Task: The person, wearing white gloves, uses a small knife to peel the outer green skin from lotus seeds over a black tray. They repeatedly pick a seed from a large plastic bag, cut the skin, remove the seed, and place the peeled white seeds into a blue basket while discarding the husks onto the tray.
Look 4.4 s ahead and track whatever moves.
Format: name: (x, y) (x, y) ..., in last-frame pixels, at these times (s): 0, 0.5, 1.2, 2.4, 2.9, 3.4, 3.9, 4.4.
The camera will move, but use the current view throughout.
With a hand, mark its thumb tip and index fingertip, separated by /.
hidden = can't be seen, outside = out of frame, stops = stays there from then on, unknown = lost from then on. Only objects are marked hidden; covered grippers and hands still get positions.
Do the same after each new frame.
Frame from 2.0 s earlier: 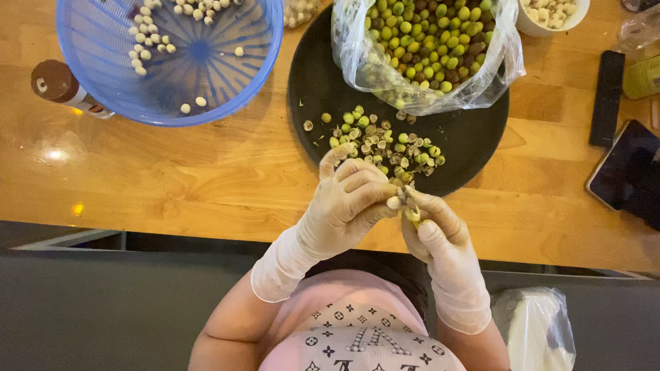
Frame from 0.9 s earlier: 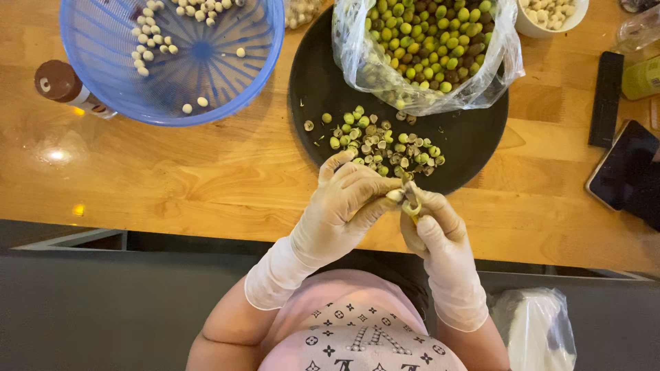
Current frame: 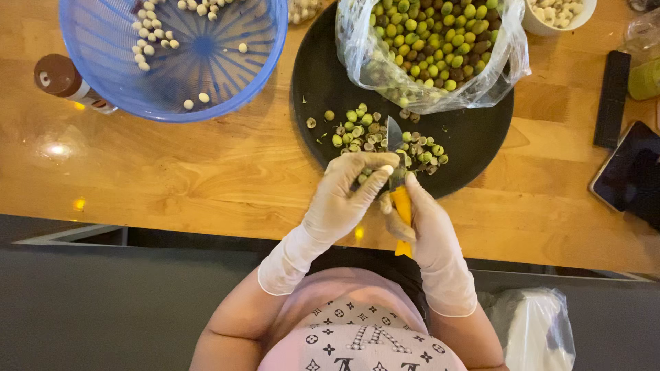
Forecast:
small knife with yellow handle: (399, 185) (409, 192) (444, 173) (445, 175) (390, 190) (385, 207) (391, 207) (394, 205)
lotus seed: (387, 170) (359, 150) hidden hidden hidden hidden hidden hidden
lotus seed: hidden hidden hidden hidden (371, 175) (373, 189) hidden hidden
left hand: (384, 172)/(390, 164) (362, 153)/(365, 146) (358, 88)/(337, 90) (415, 77)/(418, 59) (371, 181)/(373, 170) (370, 199)/(369, 190) (378, 207)/(376, 197) (386, 205)/(381, 195)
right hand: (413, 176)/(387, 208) (410, 177)/(396, 180) (464, 168)/(428, 189) (462, 173)/(438, 151) (391, 201)/(387, 171) (384, 223)/(388, 186) (393, 220)/(390, 196) (396, 218)/(397, 188)

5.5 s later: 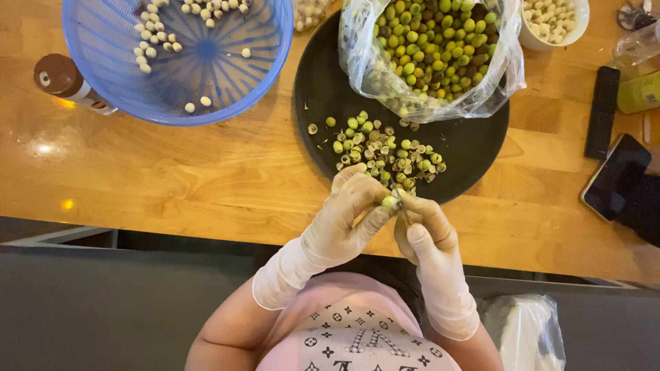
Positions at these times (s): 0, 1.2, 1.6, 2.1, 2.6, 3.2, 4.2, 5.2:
small knife with yellow handle: (403, 211) (403, 204) (400, 209) (398, 209) (405, 209) (406, 208) (405, 206) (419, 187)
lotus seed: (390, 203) (392, 195) (391, 194) (389, 195) (385, 199) (393, 191) (398, 202) (388, 185)
left hand: (391, 210)/(388, 204) (395, 215)/(388, 191) (393, 206)/(379, 193) (395, 209)/(379, 192) (388, 208)/(389, 196) (395, 195)/(386, 189) (396, 205)/(388, 196) (387, 191)/(389, 160)
right hand: (412, 228)/(400, 198) (414, 219)/(397, 202) (405, 223)/(397, 189) (403, 225)/(399, 194) (411, 224)/(398, 194) (410, 224)/(402, 186) (407, 224)/(406, 186) (422, 201)/(419, 169)

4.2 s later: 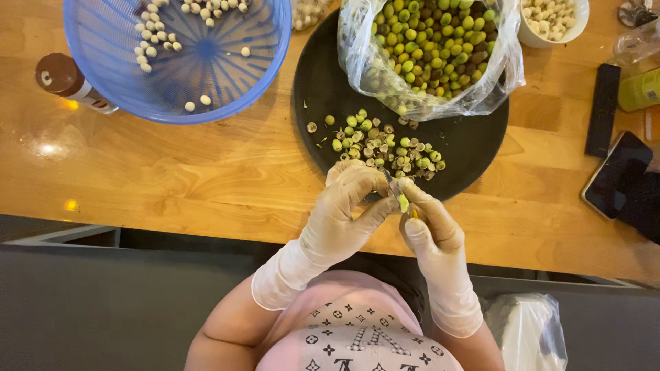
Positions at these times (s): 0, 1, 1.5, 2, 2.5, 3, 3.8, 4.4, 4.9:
small knife with yellow handle: (406, 205) (421, 187) (417, 178) (429, 180) (422, 170) (423, 169) (433, 169) (387, 195) (394, 210)
lotus seed: (399, 201) (389, 185) (372, 170) (360, 158) (329, 133) hidden hidden hidden hidden
left hand: (398, 204)/(389, 195) (388, 191)/(390, 160) (370, 172)/(374, 163) (355, 162)/(360, 152) (329, 139)/(334, 131) (340, 81)/(343, 58) (425, 68)/(426, 64) (374, 190)/(372, 179) (386, 205)/(373, 197)
right hand: (408, 224)/(407, 185) (424, 200)/(421, 168) (421, 187)/(415, 162) (431, 193)/(432, 165) (420, 175)/(428, 145) (421, 177)/(422, 151) (435, 173)/(428, 149) (387, 210)/(386, 173) (395, 229)/(391, 191)

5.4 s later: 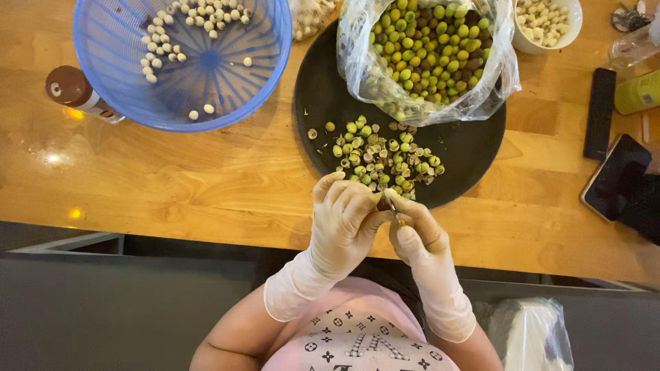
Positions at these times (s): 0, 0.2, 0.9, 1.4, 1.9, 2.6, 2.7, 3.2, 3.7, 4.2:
small knife with yellow handle: (397, 214) (402, 210) (399, 216) (399, 210) (398, 218) (412, 210) (405, 211) (402, 215) (404, 211) (408, 215)
left hand: (392, 212)/(379, 198) (394, 211)/(386, 197) (389, 209)/(386, 198) (393, 213)/(388, 202) (391, 220)/(386, 212) (378, 199)/(393, 201) (382, 199)/(391, 202) (386, 211)/(389, 213) (392, 213)/(385, 195) (395, 218)/(393, 202)
right hand: (399, 230)/(392, 195) (410, 223)/(395, 204) (401, 237)/(401, 194) (407, 227)/(401, 200) (398, 236)/(397, 203) (414, 219)/(428, 169) (410, 226)/(404, 185) (408, 235)/(402, 203) (404, 228)/(407, 194) (419, 231)/(405, 207)

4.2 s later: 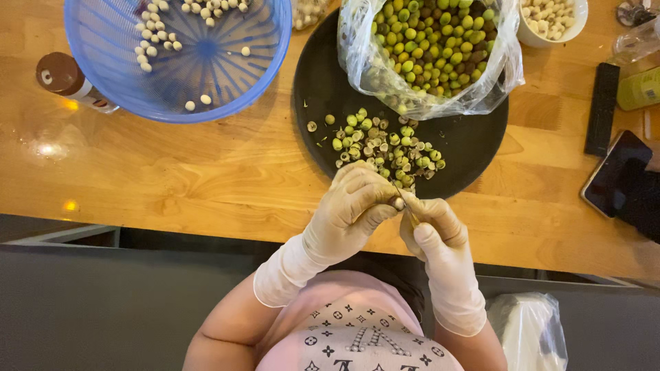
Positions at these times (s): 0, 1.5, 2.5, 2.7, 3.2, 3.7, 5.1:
small knife with yellow handle: (409, 211) (405, 217) (414, 219) (414, 222) (410, 220) (407, 209) (428, 195)
left hand: (397, 215)/(395, 198) (395, 215)/(391, 202) (405, 230)/(397, 203) (402, 223)/(396, 203) (403, 218)/(397, 201) (403, 213)/(382, 191) (392, 198)/(403, 183)
right hand: (421, 228)/(407, 204) (408, 236)/(406, 198) (430, 236)/(403, 209) (431, 240)/(415, 208) (417, 241)/(411, 198) (414, 224)/(411, 188) (434, 204)/(423, 173)

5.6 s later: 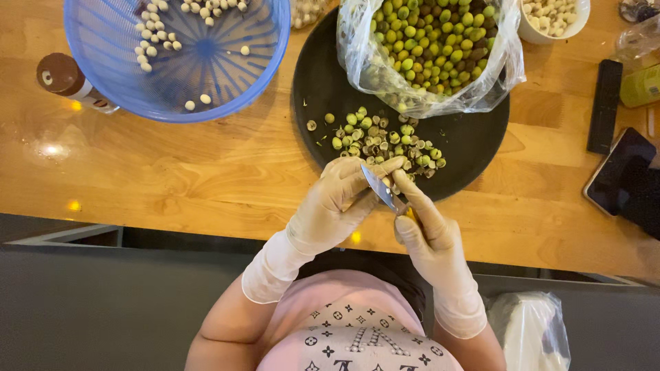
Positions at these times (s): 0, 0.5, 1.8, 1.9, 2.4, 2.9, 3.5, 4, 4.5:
small knife with yellow handle: (402, 209) (406, 202) (406, 214) (406, 214) (401, 216) (412, 200) (405, 207) (398, 201) (399, 193)
left hand: (382, 201)/(395, 162) (393, 209)/(395, 168) (386, 208)/(396, 182) (385, 209)/(394, 185) (385, 209)/(386, 195) (387, 216)/(387, 191) (389, 203)/(382, 197) (382, 192)/(383, 181) (387, 193)/(382, 179)
right hand: (396, 220)/(403, 178) (406, 218)/(408, 183) (404, 225)/(405, 190) (402, 223)/(403, 189) (399, 230)/(401, 190) (410, 211)/(416, 174) (401, 219)/(402, 186) (402, 213)/(395, 180) (406, 198)/(388, 186)

